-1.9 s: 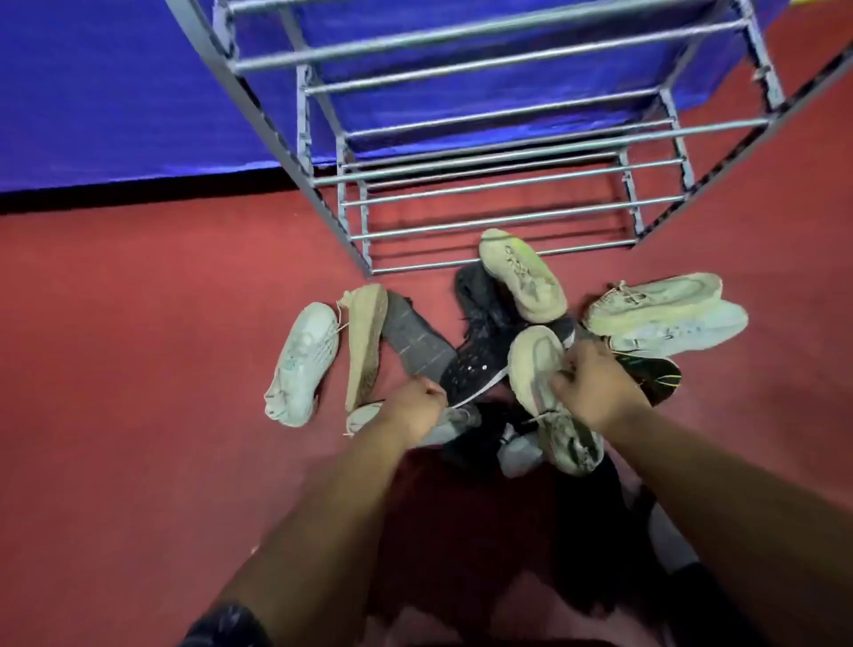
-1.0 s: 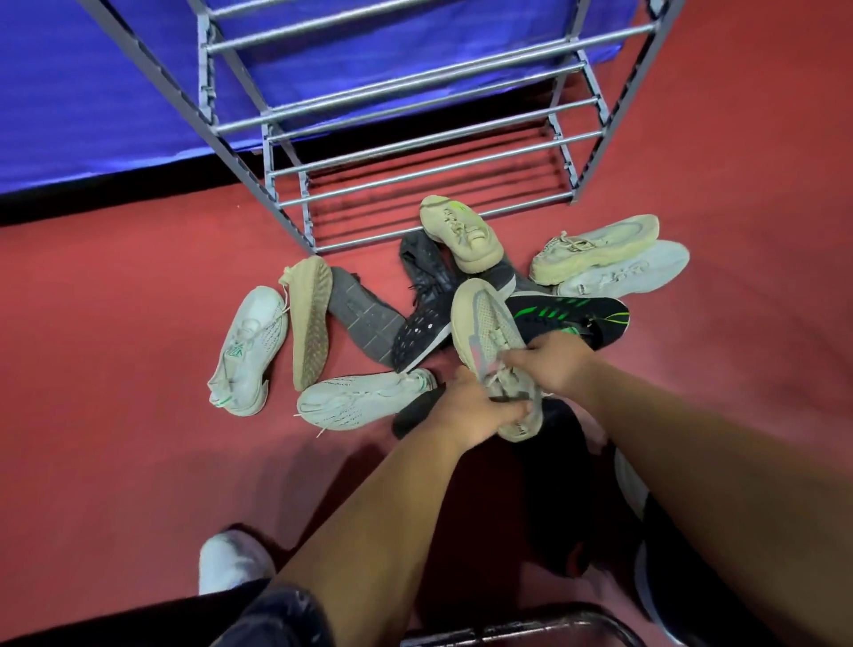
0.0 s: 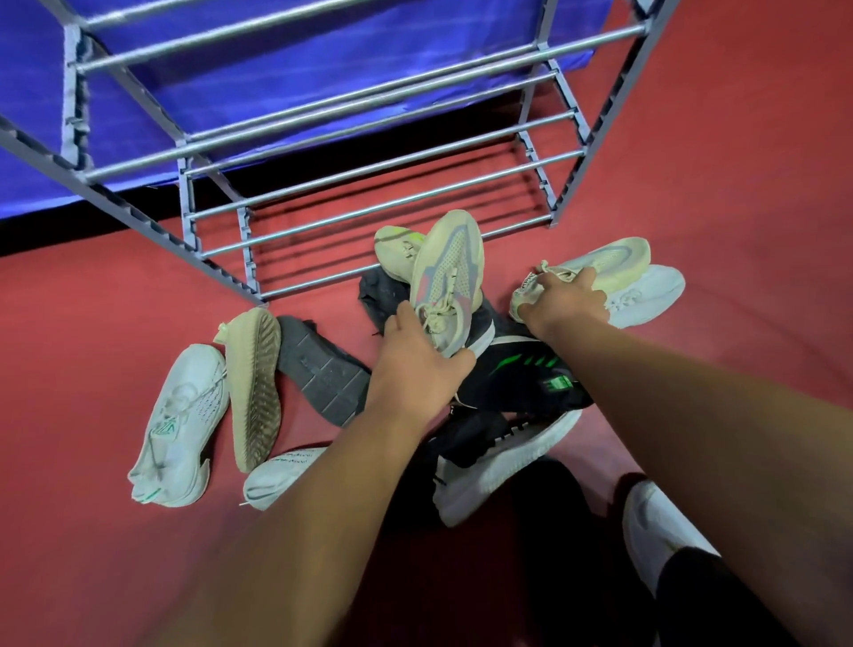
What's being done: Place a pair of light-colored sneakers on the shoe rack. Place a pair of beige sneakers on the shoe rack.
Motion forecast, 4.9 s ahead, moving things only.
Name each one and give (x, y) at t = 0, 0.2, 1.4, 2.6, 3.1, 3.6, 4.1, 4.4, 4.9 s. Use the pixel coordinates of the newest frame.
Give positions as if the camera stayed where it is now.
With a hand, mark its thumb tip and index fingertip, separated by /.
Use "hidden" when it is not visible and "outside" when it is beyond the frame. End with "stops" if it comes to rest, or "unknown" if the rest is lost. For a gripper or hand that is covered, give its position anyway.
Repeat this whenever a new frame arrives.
cream sneaker with grey and pink stripes: (446, 283) (445, 285) (434, 286) (284, 245) (271, 221) (276, 233) stops
cream sneaker with grey and pink stripes: (586, 273) (585, 277) (557, 275) (341, 223) (325, 205) (326, 225) stops
beige sneaker with lime streak: (397, 251) (397, 251) (397, 251) (397, 251) (397, 251) (397, 251) (393, 266) (356, 314) (276, 428)
beige sneaker with lime streak: (252, 387) (252, 387) (252, 387) (252, 387) (252, 387) (252, 387) (252, 387) (252, 387) (246, 371)
left hand: (465, 352)/(422, 312) (463, 354)/(425, 319) (448, 349)/(418, 326) (300, 287)/(274, 278) (294, 255)/(290, 275) (291, 298)/(262, 267) (320, 365)/(309, 352) (264, 406)/(263, 422) (243, 429)/(223, 421)
right hand: (521, 306)/(545, 283) (512, 310)/(554, 295) (526, 303)/(575, 288) (338, 277)/(360, 242) (320, 257)/(346, 248) (347, 278)/(352, 249) (427, 313)/(455, 273) (387, 335)/(424, 298) (347, 449)/(372, 388)

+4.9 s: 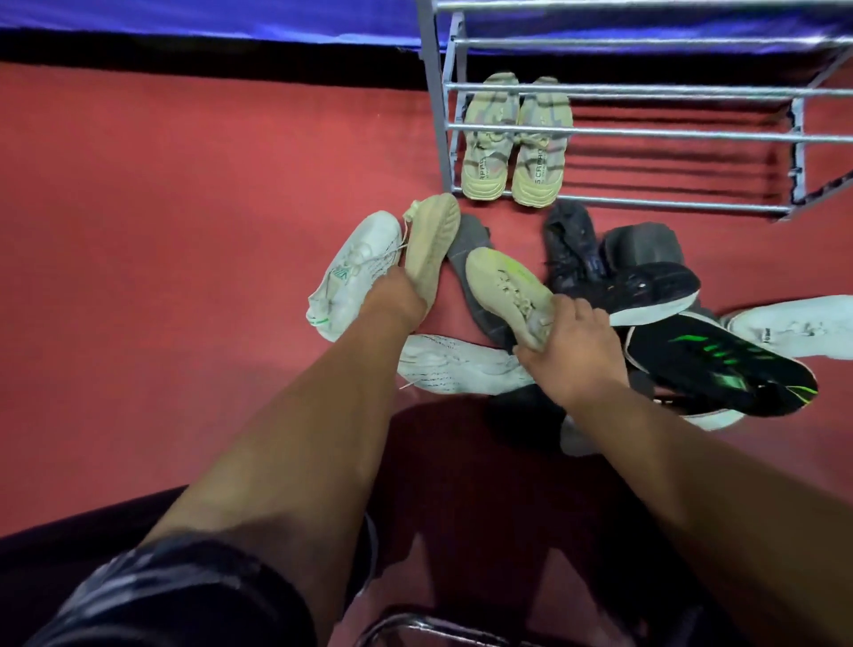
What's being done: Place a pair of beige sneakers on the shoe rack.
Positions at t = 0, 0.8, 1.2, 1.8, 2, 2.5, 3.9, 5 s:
beige sneaker with lime streak: (512, 296) (511, 305) (516, 300) (648, 335) (636, 329) (782, 247) (719, 156) (698, 137)
beige sneaker with lime streak: (429, 249) (441, 309) (435, 306) (542, 348) (539, 347) (586, 279) (635, 154) (625, 142)
left hand: (417, 298)/(398, 284) (438, 301)/(442, 331) (472, 297)/(466, 314) (551, 421)/(513, 346) (540, 428)/(497, 351) (579, 361)/(544, 293) (640, 193)/(605, 185) (599, 215)/(593, 174)
right hand: (516, 347)/(556, 305) (519, 360)/(561, 300) (526, 355)/(556, 295) (617, 411)/(690, 355) (616, 414)/(669, 367) (729, 357)/(798, 313) (700, 203)/(737, 182) (686, 219)/(712, 194)

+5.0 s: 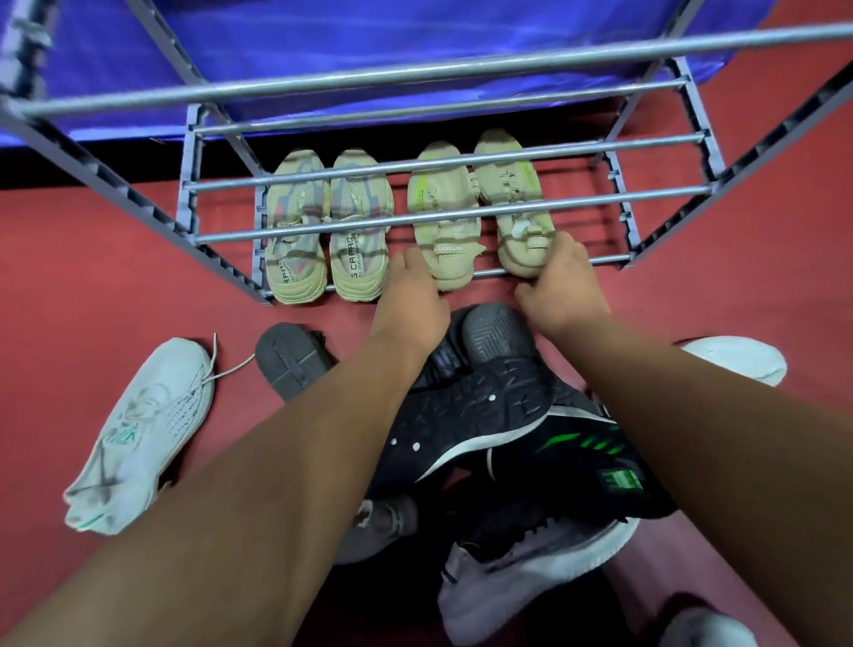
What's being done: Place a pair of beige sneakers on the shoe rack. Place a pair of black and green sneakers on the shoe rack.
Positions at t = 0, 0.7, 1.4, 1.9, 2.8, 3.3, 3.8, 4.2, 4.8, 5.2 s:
black and green sneaker: (467, 416) (467, 416) (425, 442) (422, 448) (349, 437) (353, 438) (350, 438) (353, 449) (348, 446) (255, 367)
black and green sneaker: (584, 460) (584, 460) (584, 460) (599, 460) (628, 461) (574, 439) (568, 438) (512, 406) (505, 401) (453, 345)
left hand: (436, 301)/(418, 257) (335, 496)/(341, 479) (347, 529)/(344, 504) (355, 541)/(367, 538) (385, 529)/(309, 492) (387, 529)/(314, 507) (389, 525)/(309, 512) (393, 534)/(310, 517) (385, 516)/(333, 511) (298, 490)/(256, 466)
right hand: (527, 291)/(548, 259) (476, 459)/(501, 411) (498, 465)/(480, 387) (485, 477)/(501, 397) (529, 475)/(530, 437) (650, 499)/(650, 420) (647, 516)/(651, 438) (533, 505)/(588, 439) (509, 512)/(567, 456) (456, 524)/(518, 451)

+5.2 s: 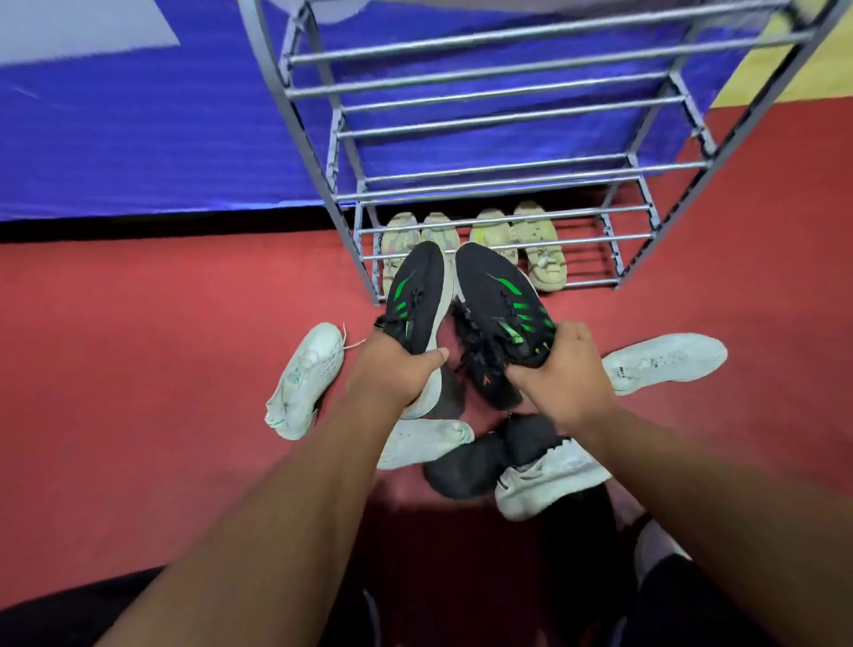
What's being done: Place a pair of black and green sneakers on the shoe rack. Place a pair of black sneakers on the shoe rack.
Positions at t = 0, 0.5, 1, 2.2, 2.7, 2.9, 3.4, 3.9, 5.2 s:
black and green sneaker: (418, 307) (398, 228) (389, 200) (389, 213) stops
black and green sneaker: (505, 307) (467, 222) (453, 196) (441, 213) stops
black shoe with red tabs: (527, 337) (527, 337) (527, 337) (527, 337) (527, 337) (526, 341) (536, 336) (536, 314) (530, 335)
left hand: (443, 350)/(416, 351) (415, 249)/(378, 261) (409, 227)/(371, 232) (392, 275)/(382, 240) (423, 370)/(423, 361) (457, 381)/(457, 377) (491, 352)/(481, 342) (530, 304)/(517, 294) (518, 346)/(508, 353)
right hand: (508, 370)/(536, 351) (462, 263)/(488, 259) (440, 233)/(478, 221) (444, 265)/(458, 232) (506, 350)/(513, 332) (546, 374)/(551, 352) (531, 367)/(553, 342) (530, 343)/(549, 308) (512, 375)/(529, 375)

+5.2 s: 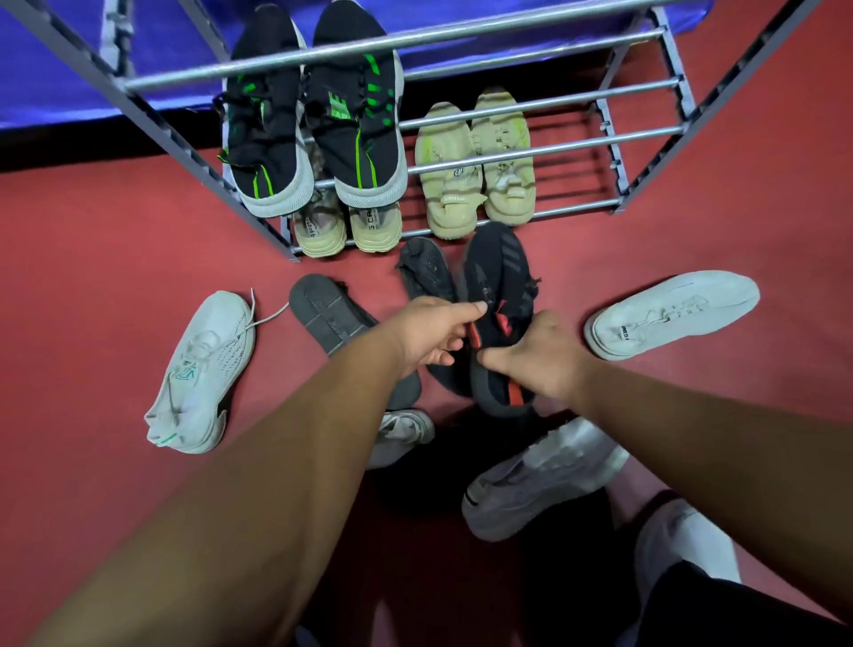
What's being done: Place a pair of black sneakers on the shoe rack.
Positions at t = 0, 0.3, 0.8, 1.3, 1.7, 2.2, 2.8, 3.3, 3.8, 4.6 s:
black shoe with red tabs: (498, 317) (418, 341) (404, 333) (401, 343) (405, 343) (430, 328) (409, 321) (411, 313) (418, 311) (420, 325)
black shoe with white mesh pattern: hidden (515, 314) (507, 334) (541, 272) (525, 326) (505, 306) (511, 320) stops
black shoe with orange toe marks: (336, 323) (336, 323) (336, 323) (336, 323) (336, 323) (336, 323) (323, 373) (283, 328) (305, 335) (329, 323)
left hand: (485, 312)/(472, 321) (412, 332)/(412, 337) (392, 321)/(370, 329) (432, 325)/(374, 334) (459, 384)/(361, 335) (440, 343)/(408, 339) (306, 364)/(330, 325) (312, 356)/(284, 319) (304, 401)/(256, 374) (354, 384)/(303, 360)
right hand: (477, 357)/(501, 350) (452, 365)/(467, 354) (484, 331)/(487, 248) (520, 260)/(570, 196) (528, 385)/(576, 352) (524, 342)/(546, 324) (406, 399)/(448, 317) (414, 390)/(460, 305) (417, 389)/(475, 325) (457, 381)/(453, 338)

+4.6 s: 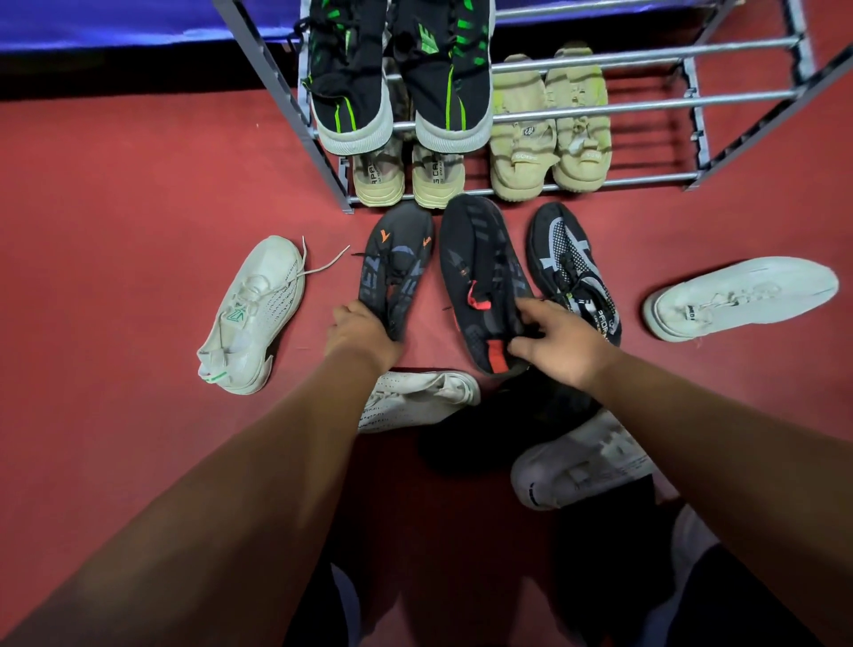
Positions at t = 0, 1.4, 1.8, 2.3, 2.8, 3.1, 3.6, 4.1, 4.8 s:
black shoe with orange toe marks: (395, 271) (392, 270) (377, 270) (471, 281) (492, 299) (492, 295) (492, 282) (625, 207) outside
black shoe with orange toe marks: (514, 287) (512, 265) (603, 224) (611, 309) (607, 280) (601, 266) (621, 262) outside outside
left hand: (403, 339)/(352, 311) (410, 344)/(354, 314) (398, 326)/(360, 329) (466, 359)/(401, 334) (493, 379)/(437, 345) (491, 368)/(439, 315) (496, 344)/(448, 314) (630, 283)/(538, 278) (614, 37)/(507, 32)
right hand: (512, 345)/(509, 302) (532, 310)/(543, 311) (634, 209)/(651, 211) (664, 204)/(683, 219) (537, 313)/(601, 301) (532, 289)/(583, 288) (558, 299)/(611, 298) (727, 316)/(760, 349) (690, 54)/(716, 60)

